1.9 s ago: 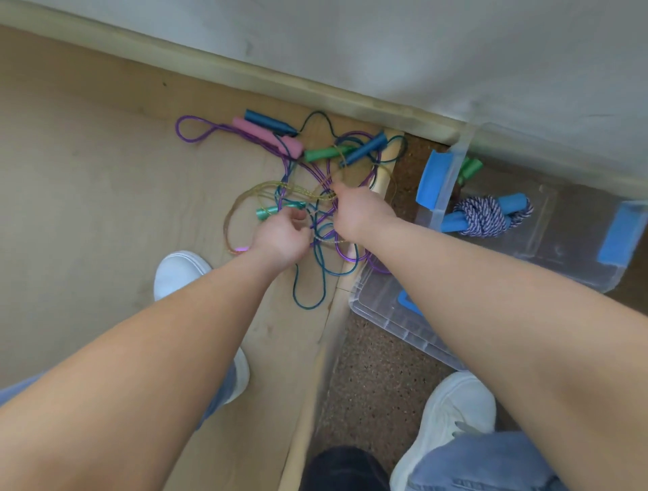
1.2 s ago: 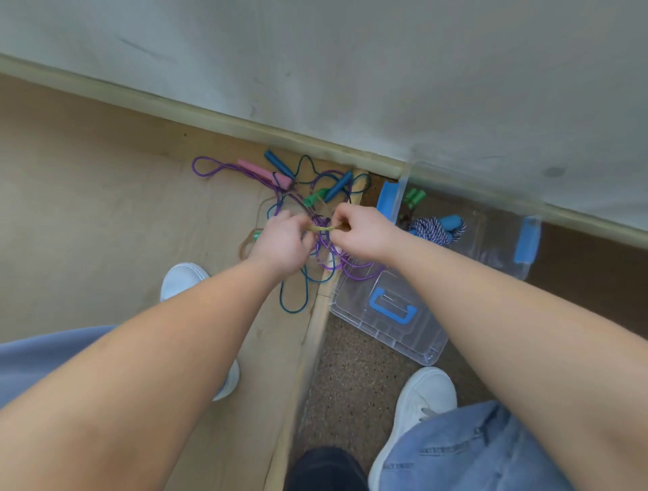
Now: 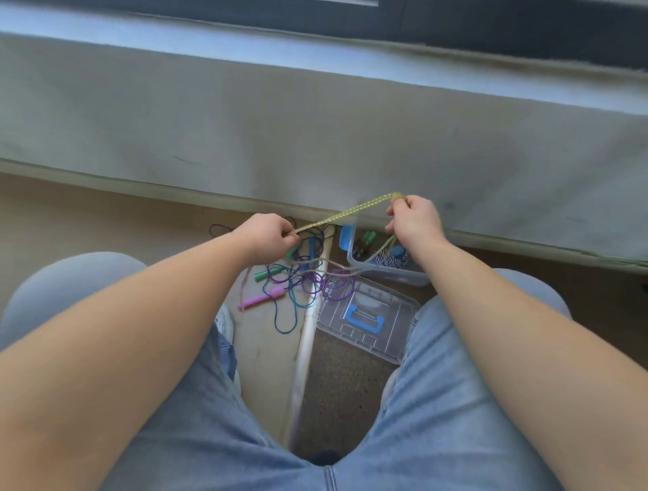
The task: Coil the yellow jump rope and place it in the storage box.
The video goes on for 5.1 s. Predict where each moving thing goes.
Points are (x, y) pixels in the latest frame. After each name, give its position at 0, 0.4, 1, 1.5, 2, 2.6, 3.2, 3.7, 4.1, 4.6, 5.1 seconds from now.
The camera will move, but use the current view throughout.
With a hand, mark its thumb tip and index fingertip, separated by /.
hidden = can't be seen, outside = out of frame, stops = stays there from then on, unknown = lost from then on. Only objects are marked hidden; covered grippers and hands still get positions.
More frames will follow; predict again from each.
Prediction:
yellow jump rope with blue handles: (342, 215) (346, 215) (325, 234) (336, 228) (363, 227) (350, 224) (341, 255) (339, 278) (327, 280) (327, 274) (327, 273)
left hand: (296, 232)/(292, 243) (306, 217)/(302, 232) (328, 219)/(336, 217) (343, 207)/(345, 191) (361, 238)/(359, 246) (326, 217)/(333, 221) (320, 254)/(308, 262) (294, 267)/(301, 265) (301, 269)/(307, 266) (301, 264)/(316, 261) (308, 264)/(305, 258)
right hand: (399, 197)/(388, 213) (396, 216)/(394, 231) (346, 242)/(347, 240) (328, 249)/(329, 241) (377, 198)/(367, 204) (378, 215)/(369, 226) (359, 245)/(359, 258) (356, 249)/(352, 260) (334, 264)/(336, 275) (328, 280)/(333, 282) (329, 278)/(332, 281)

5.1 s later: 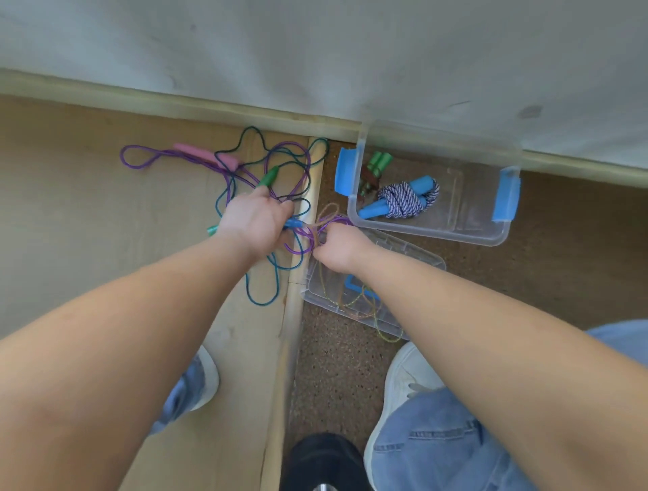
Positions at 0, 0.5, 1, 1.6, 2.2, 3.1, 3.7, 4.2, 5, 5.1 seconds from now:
yellow jump rope with blue handles: (316, 238) (307, 253) (317, 249) (370, 284) (360, 292) (361, 299) (401, 273) (322, 356) (427, 272) (407, 294)
left hand: (286, 226)/(279, 214) (298, 249)/(280, 248) (355, 225)/(357, 238) (293, 237)/(330, 124) (312, 260)/(327, 242) (323, 243)/(311, 286) (410, 345)/(373, 328) (353, 283)/(315, 328) (415, 369)/(362, 381) (448, 397)/(379, 379)
right hand: (320, 247)/(324, 248) (330, 268)/(330, 211) (302, 341)/(289, 317) (377, 328)/(384, 342) (364, 341)/(376, 334) (364, 343)/(355, 342) (416, 277)/(428, 280) (354, 370)/(359, 357) (456, 278)/(451, 236) (440, 294)/(434, 262)

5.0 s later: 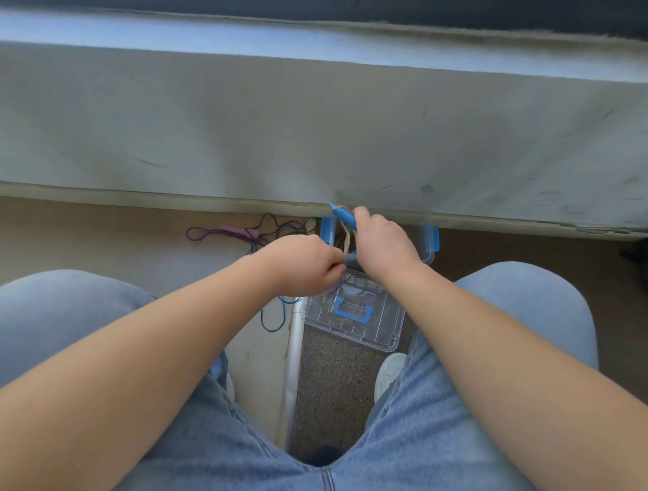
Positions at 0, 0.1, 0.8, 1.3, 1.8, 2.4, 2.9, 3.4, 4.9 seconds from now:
yellow jump rope with blue handles: (345, 223) (340, 234) (322, 223) (313, 262) (339, 226) (337, 214) (313, 266) (339, 228) (312, 261)
left hand: (343, 258)/(322, 267) (354, 259)/(328, 262) (309, 218)/(297, 243) (324, 221)/(291, 233) (334, 249)/(316, 253) (308, 224)/(293, 247) (322, 220)/(284, 238) (331, 247)/(304, 253) (318, 219)/(286, 244)
right hand: (365, 234)/(360, 217) (362, 246)/(358, 233) (328, 235)/(321, 201) (322, 271)/(314, 256) (350, 238)/(352, 228) (341, 233)/(337, 220) (325, 274)/(323, 267) (349, 241)/(350, 224) (315, 281)/(313, 273)

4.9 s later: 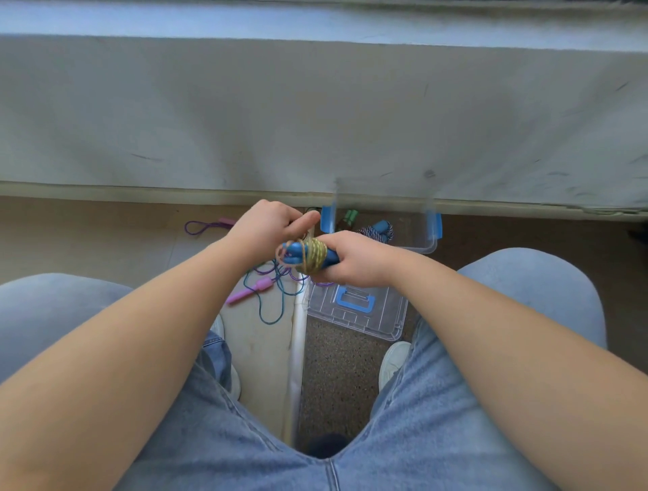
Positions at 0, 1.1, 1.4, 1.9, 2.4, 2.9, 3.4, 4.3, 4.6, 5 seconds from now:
yellow jump rope with blue handles: (311, 254) (320, 268) (313, 251) (338, 208) (338, 235) (321, 227) (315, 239) (329, 222) (331, 224) (326, 227)
left hand: (316, 210)/(283, 237) (326, 230)/(302, 233) (315, 210)/(286, 237) (317, 210)/(303, 235) (338, 229)/(318, 231) (316, 199)/(319, 200) (311, 218)/(312, 236) (320, 207)/(318, 213) (319, 220)/(319, 215) (315, 219)/(311, 221)
right hand: (315, 274)/(312, 266) (339, 275)/(335, 271) (314, 272)/(312, 265) (339, 227)/(340, 216) (360, 244)/(353, 232) (338, 235)/(333, 220) (327, 252)/(316, 220) (332, 211)/(329, 198) (334, 210)/(331, 202) (327, 210)/(323, 210)

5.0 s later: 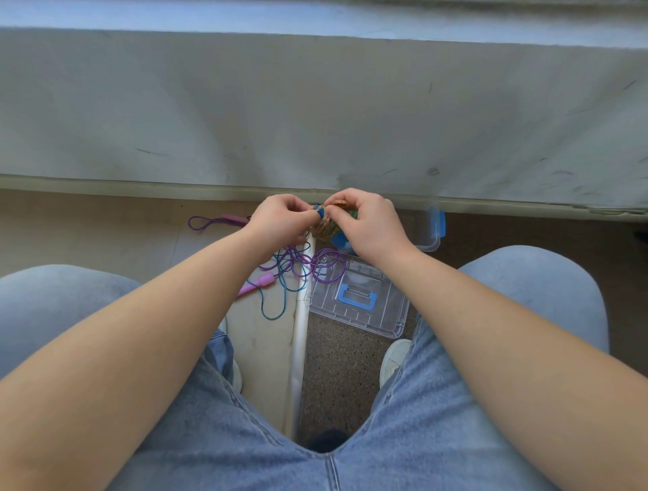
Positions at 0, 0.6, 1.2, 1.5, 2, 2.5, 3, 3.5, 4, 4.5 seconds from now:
yellow jump rope with blue handles: (329, 223) (325, 210) (326, 214) (325, 209) (328, 221) (326, 224) (327, 229) (325, 223) (327, 217) (324, 223)
left hand: (318, 215)/(315, 216) (309, 199)/(313, 207) (316, 201)/(316, 213) (314, 202)/(314, 209) (322, 210)/(319, 216) (318, 217)/(319, 221) (322, 219)/(322, 223) (319, 209)/(316, 215) (317, 209)/(316, 211) (316, 217)/(315, 219)
right hand: (330, 206)/(326, 206) (340, 187)/(321, 193) (330, 196)/(326, 191) (336, 197)/(330, 191) (331, 205)/(325, 203) (330, 215)/(327, 214) (333, 219)/(330, 220) (331, 214)/(325, 212) (333, 207)/(328, 207) (329, 216)/(320, 215)

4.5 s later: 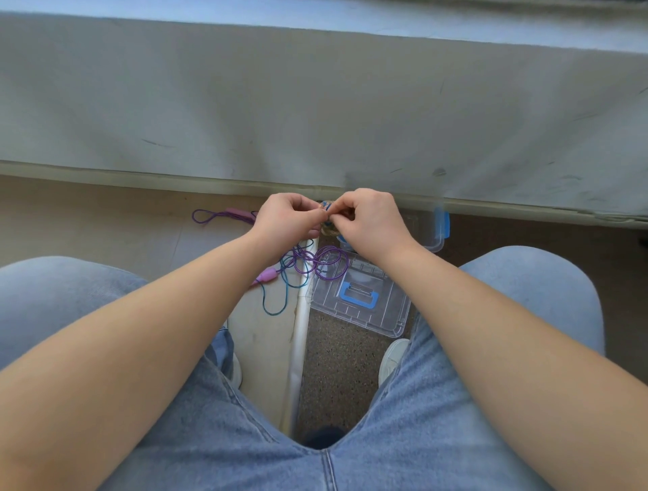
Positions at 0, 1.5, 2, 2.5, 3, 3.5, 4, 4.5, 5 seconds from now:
yellow jump rope with blue handles: (330, 220) (335, 218) (333, 212) (332, 215) (332, 219) (335, 209) (340, 212) (343, 210) (339, 215)
left hand: (323, 214)/(322, 215) (326, 212)/(333, 202) (329, 212)/(331, 204) (327, 213)/(331, 204) (327, 214)/(332, 206) (334, 206)/(337, 195) (322, 204)/(326, 208) (317, 199)/(326, 208) (302, 195)/(306, 213)
right hand: (336, 213)/(327, 212) (334, 214)/(337, 207) (339, 203)/(339, 202) (338, 204)/(336, 201) (341, 209)/(333, 204) (343, 200)/(339, 192) (325, 219)/(329, 203) (319, 220)/(326, 200) (312, 229)/(333, 208)

